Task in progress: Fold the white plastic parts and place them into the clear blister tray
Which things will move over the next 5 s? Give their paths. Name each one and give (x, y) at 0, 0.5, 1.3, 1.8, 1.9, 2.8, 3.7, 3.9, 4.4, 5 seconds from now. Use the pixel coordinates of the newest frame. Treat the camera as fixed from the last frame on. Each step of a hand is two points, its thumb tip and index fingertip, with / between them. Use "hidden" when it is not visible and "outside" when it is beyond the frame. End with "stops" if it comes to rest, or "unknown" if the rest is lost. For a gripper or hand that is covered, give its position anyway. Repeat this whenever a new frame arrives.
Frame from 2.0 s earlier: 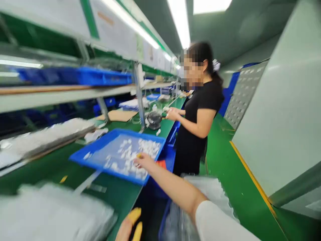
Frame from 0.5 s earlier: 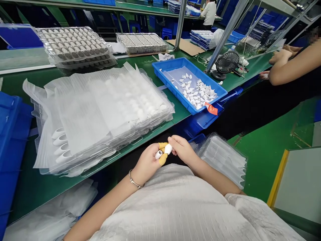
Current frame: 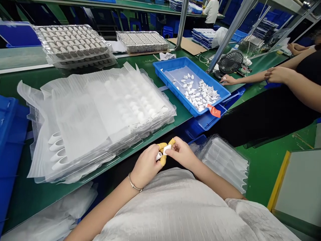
white plastic cap: (159, 156) (155, 151) (155, 152) (155, 153) stops
left hand: (163, 156)/(166, 151) (160, 149)/(162, 146) (164, 153)/(164, 147) (162, 153)/(163, 150) (161, 152)/(163, 148) (158, 156)/(156, 156) (160, 156)/(157, 157) (159, 156)/(159, 153) (160, 155)/(159, 152) (162, 155)/(160, 153)
right hand: (165, 151)/(171, 150) (169, 132)/(169, 140) (162, 150)/(169, 149) (170, 133)/(172, 142) (170, 135)/(171, 142) (162, 150)/(165, 150) stops

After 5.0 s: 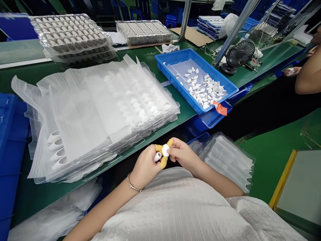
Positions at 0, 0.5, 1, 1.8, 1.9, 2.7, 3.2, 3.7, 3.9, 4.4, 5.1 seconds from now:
left hand: (165, 156)/(163, 154) (163, 158)/(160, 157) (163, 159)/(159, 160) (162, 158)/(157, 159) (162, 158)/(158, 158) (164, 157)/(162, 156) (165, 159)/(164, 155) (164, 159)/(163, 158) (163, 157)/(162, 154) stops
right hand: (167, 152)/(170, 150) (166, 154)/(168, 151) (164, 156)/(167, 152) (164, 153)/(168, 151) (165, 155)/(168, 151) (164, 155)/(169, 153) (176, 141)/(177, 133) (165, 146)/(172, 154) (173, 138)/(174, 142) (164, 153)/(169, 153) (169, 153)/(170, 152)

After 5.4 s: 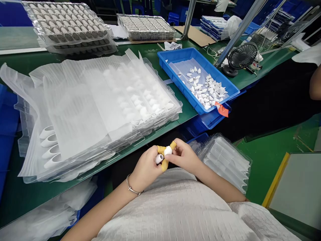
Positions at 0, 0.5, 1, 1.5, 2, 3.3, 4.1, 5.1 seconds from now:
left hand: (166, 158)/(164, 155) (166, 157)/(164, 153) (166, 156)/(163, 152) (168, 155)/(163, 154) (162, 149)/(159, 157) (162, 145)/(160, 153) (161, 149)/(159, 156) (164, 148)/(163, 154)
right hand: (166, 156)/(174, 153) (176, 141)/(175, 139) (171, 153)/(168, 145) (167, 161)/(168, 156) (168, 163)/(167, 158) (171, 158)/(165, 149) (170, 159)/(165, 154) (171, 158)/(166, 150)

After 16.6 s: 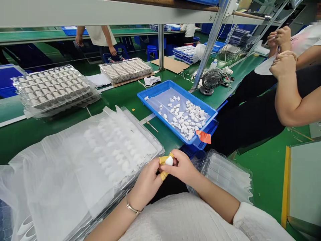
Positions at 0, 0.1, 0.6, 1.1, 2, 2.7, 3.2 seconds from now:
white plastic cap: (169, 161) (169, 166) (172, 166) (170, 165) (172, 164) (174, 170) (172, 163)
left hand: (167, 169)/(166, 168) (167, 170)/(166, 170) (169, 172)/(170, 161) (172, 173)/(170, 167) (171, 169)/(172, 161) (168, 177)/(171, 171) (172, 167)/(174, 161)
right hand: (162, 166)/(174, 165) (166, 158)/(175, 163) (175, 159)/(177, 165) (173, 168)/(175, 167) (176, 160)/(175, 165) (175, 154)/(179, 163) (177, 158)/(176, 163)

